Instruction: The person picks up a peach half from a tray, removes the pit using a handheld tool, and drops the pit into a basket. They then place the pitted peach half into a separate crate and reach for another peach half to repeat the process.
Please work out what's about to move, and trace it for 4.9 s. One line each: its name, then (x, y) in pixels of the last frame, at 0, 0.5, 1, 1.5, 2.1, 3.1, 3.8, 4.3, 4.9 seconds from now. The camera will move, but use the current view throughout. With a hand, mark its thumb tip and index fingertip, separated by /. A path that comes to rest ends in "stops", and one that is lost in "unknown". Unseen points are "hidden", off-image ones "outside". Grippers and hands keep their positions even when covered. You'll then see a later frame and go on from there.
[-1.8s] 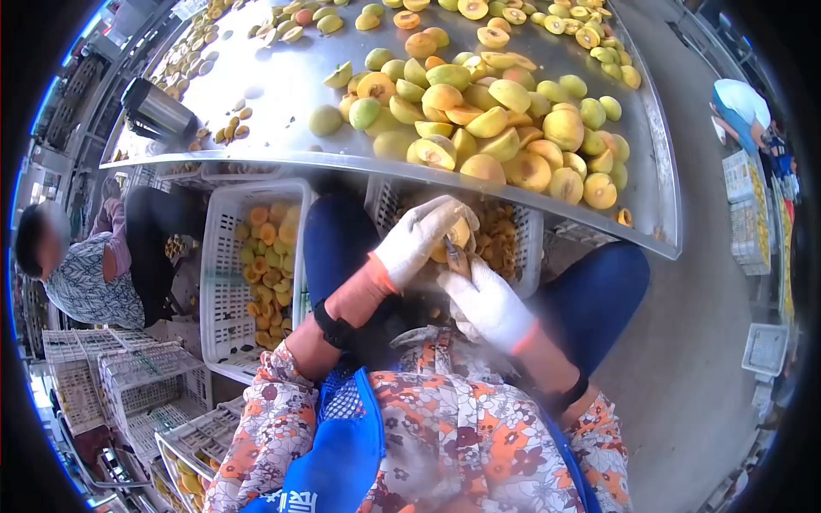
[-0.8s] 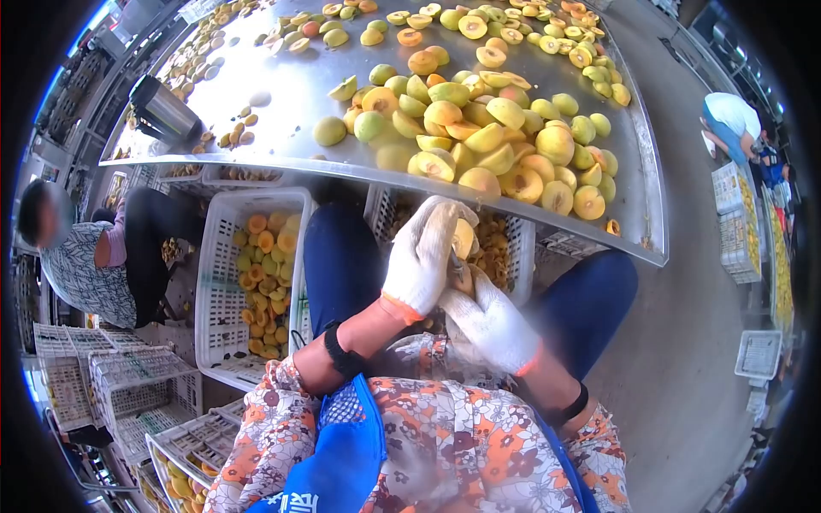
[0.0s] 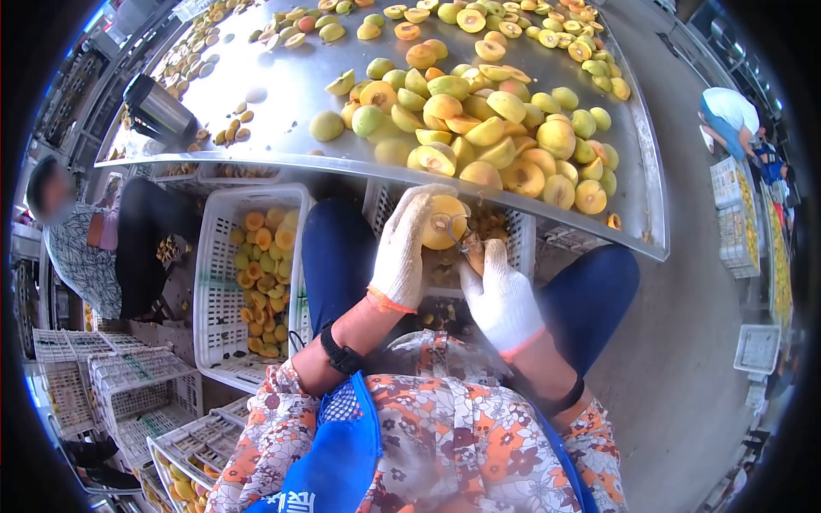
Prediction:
metal pitting tool with wooden handle: (471, 246) (466, 249) (461, 249) (463, 264) (467, 259) (476, 259) (471, 277) (473, 264) (467, 285)
yellow peach half: (444, 222) (448, 226) (452, 224) (461, 232) (471, 233) (470, 242) (476, 253) (466, 248) (469, 257)
left hand: (420, 199)/(443, 191) (433, 215)/(446, 200) (440, 216)/(452, 201) (451, 216)/(468, 211) (468, 204)/(482, 218) (468, 196)/(494, 229) (483, 213)/(477, 251) (462, 202)/(488, 238) (480, 226)/(468, 256)
right hand: (464, 270)/(478, 251) (454, 276)/(463, 251) (445, 285)/(449, 263) (445, 290)/(456, 259) (454, 284)/(466, 266) (465, 288)/(461, 277) (456, 302)/(453, 290) (460, 289)/(460, 283) (453, 301)/(449, 298)

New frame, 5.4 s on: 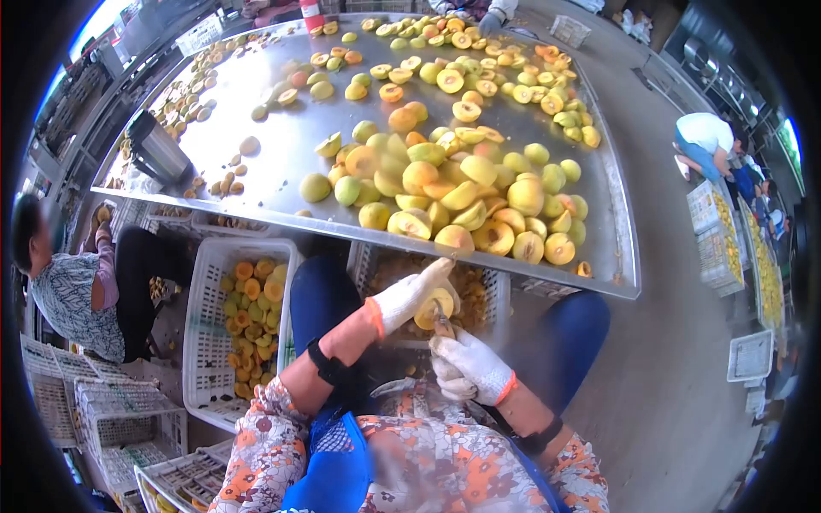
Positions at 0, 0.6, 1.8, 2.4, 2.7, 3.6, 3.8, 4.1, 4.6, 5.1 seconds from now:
metal pitting tool with wooden handle: (443, 324) (445, 318) (438, 322) (430, 317) (427, 322) (410, 315) (450, 294) (465, 306) (460, 311) (441, 295)
yellow peach half: (434, 308) (446, 296) (433, 304) (432, 297) (421, 307) (432, 283) (413, 271) (280, 261) hidden hidden
yellow peach half: (409, 226) (409, 226) (409, 226) (409, 226) (409, 226) (409, 226) (409, 226) (409, 226) (413, 221) (412, 273)
left hand: (448, 268)/(456, 305) (440, 272)/(452, 287) (428, 268)/(446, 285) (424, 262)/(441, 282) (431, 278)/(438, 296) (415, 235)/(455, 267) (381, 224)/(416, 229) (262, 233)/(284, 238) (414, 233)/(416, 203) (415, 259)/(420, 252)
right hand: (434, 344)/(434, 343) (438, 334)/(440, 343) (430, 335)/(435, 346) (423, 332)/(428, 344) (419, 336)/(418, 344) (405, 344)/(398, 339) (439, 317)/(437, 313) (453, 326)/(453, 323) (451, 332)/(452, 329) (429, 323)/(446, 304)

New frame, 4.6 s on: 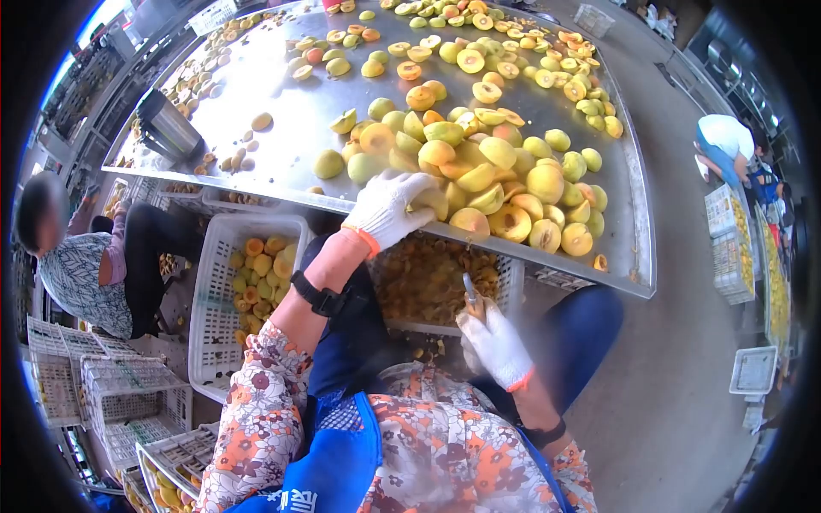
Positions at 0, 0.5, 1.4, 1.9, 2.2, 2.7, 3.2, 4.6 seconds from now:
metal pitting tool with wooden handle: (472, 298) (453, 280) (450, 294) (451, 293) (451, 307) (447, 303) (444, 299) (461, 285)
yellow peach half: (427, 201) (423, 256) (443, 272) (450, 269) (451, 277) (452, 282) (429, 254) hidden
yellow-orange peach half: (470, 223) (470, 223) (470, 223) (470, 223) (470, 223) (470, 223) (470, 223) (438, 262)
left hand: (428, 214)/(431, 183) (427, 242)/(433, 235) (435, 249)/(448, 259) (445, 252)/(455, 255) (454, 261)/(459, 274) (458, 259)/(463, 274) (410, 215)/(442, 232) (416, 223)/(438, 226)
right hand: (461, 319)/(462, 316) (439, 309)/(458, 291) (436, 322)/(456, 296) (434, 324)/(439, 311) (438, 326)/(434, 322) (444, 321)/(441, 336) (440, 325)/(436, 329) (447, 309)/(464, 298)

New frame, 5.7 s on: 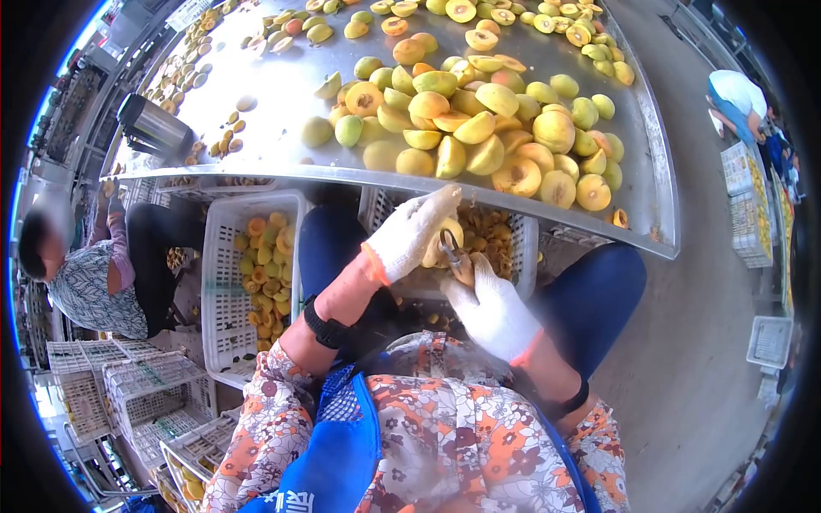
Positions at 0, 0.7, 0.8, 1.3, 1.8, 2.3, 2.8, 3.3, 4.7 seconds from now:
metal pitting tool with wooden handle: (458, 260) (460, 270) (458, 271) (461, 261) (453, 274) (445, 283) (432, 282) (427, 286) (448, 241)
yellow-orange peach half: (443, 241) (442, 244) (443, 244) (443, 232) (446, 239) (441, 252) (440, 248) (427, 260) hidden
yellow-orange peach half: (430, 106) (430, 106) (430, 106) (430, 106) (430, 106) (430, 106) (430, 106) (430, 106) (410, 206)
left hand: (446, 198)/(454, 215) (433, 211)/(439, 222) (434, 212)/(443, 207) (440, 202)/(456, 208) (449, 227)/(451, 220) (436, 233)/(451, 243) (431, 229)/(451, 233) (435, 261)/(452, 261) (399, 197)/(410, 174)
right hand: (447, 290)/(461, 270) (450, 285)/(466, 267) (449, 289)/(465, 265) (450, 283)/(452, 280) (439, 292)/(438, 284) (433, 305)/(429, 298) (434, 290)/(431, 312) (429, 291)/(423, 319) (430, 268)/(444, 257)

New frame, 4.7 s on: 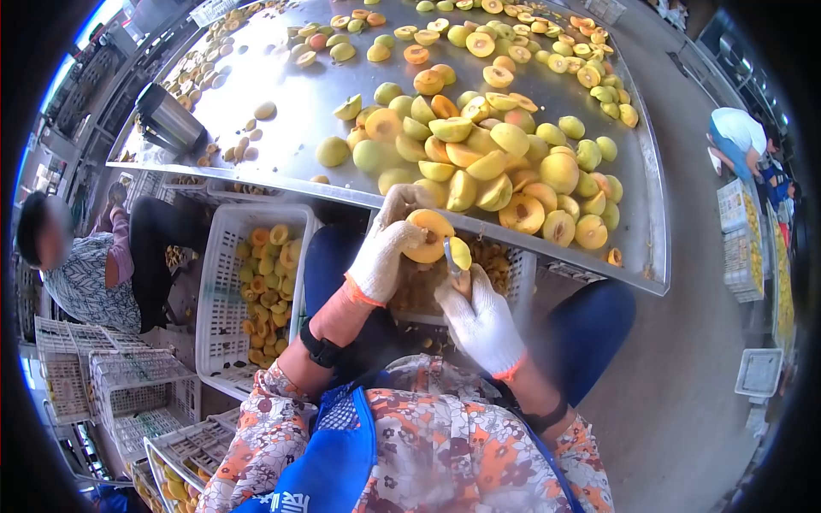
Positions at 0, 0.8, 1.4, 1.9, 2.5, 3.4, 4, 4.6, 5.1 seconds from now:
metal pitting tool with wooden handle: (457, 271) (446, 282) (456, 290) (462, 288) (462, 292) (471, 292) (465, 291) (464, 300) (442, 311)
yellow-orange peach half: (427, 236) (425, 260) (441, 268) (447, 269) (449, 276) (450, 275) (453, 274) (462, 271) (410, 254)
left hand: (419, 227)/(428, 206) (424, 233)/(429, 234) (438, 244)/(446, 247) (441, 245)/(450, 243) (452, 239)/(458, 246) (463, 270)/(466, 258) (449, 250)/(463, 242) (457, 252)/(467, 245) (398, 223)/(409, 218)
right hand: (439, 295)/(452, 285) (433, 302)/(446, 291) (441, 311)/(442, 313) (446, 309)/(458, 296) (448, 311)/(446, 302) (461, 307)/(456, 304) (451, 314)/(466, 299) (452, 316)/(444, 313) (442, 328)/(432, 333)

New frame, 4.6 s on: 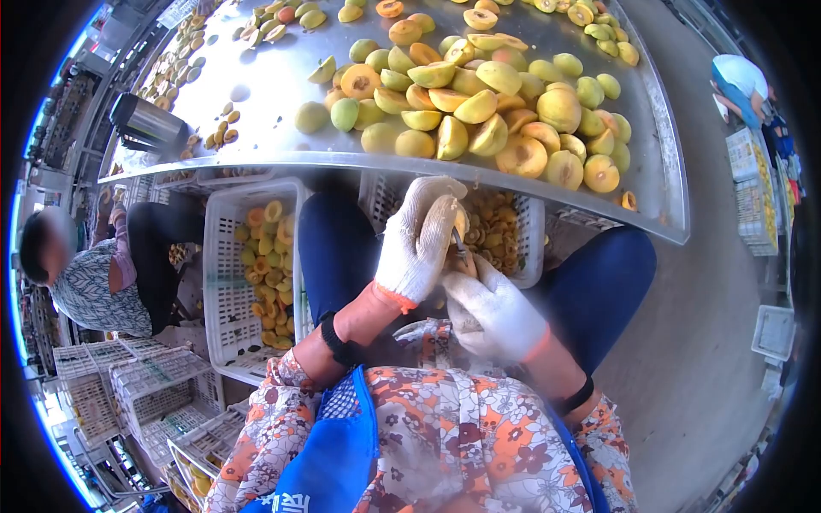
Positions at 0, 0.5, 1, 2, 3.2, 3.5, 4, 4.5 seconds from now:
metal pitting tool with wooden handle: (462, 258) (435, 272) (458, 259) (457, 251) (465, 253) (459, 264) hidden hidden
yellow-orange peach half: (455, 224) (391, 210) hidden hidden hidden hidden hidden hidden
green peach half: (345, 113) (345, 113) (344, 108) (438, 229) (462, 213) (465, 225) (453, 225) (469, 224)
left hand: (447, 203)/(458, 195) (372, 178)/(387, 171) (353, 111)/(340, 92) (426, 212)/(435, 199) (460, 197)/(467, 210) (465, 202)/(473, 223) (445, 205)/(464, 215) (469, 203)/(480, 219)
right hand: (450, 277)/(441, 274) (436, 292)/(426, 298) (449, 285)/(459, 282) (447, 273)/(461, 252) (447, 273)/(448, 269) (451, 283)/(453, 285) (454, 275)/(441, 301) (462, 267)/(438, 297)

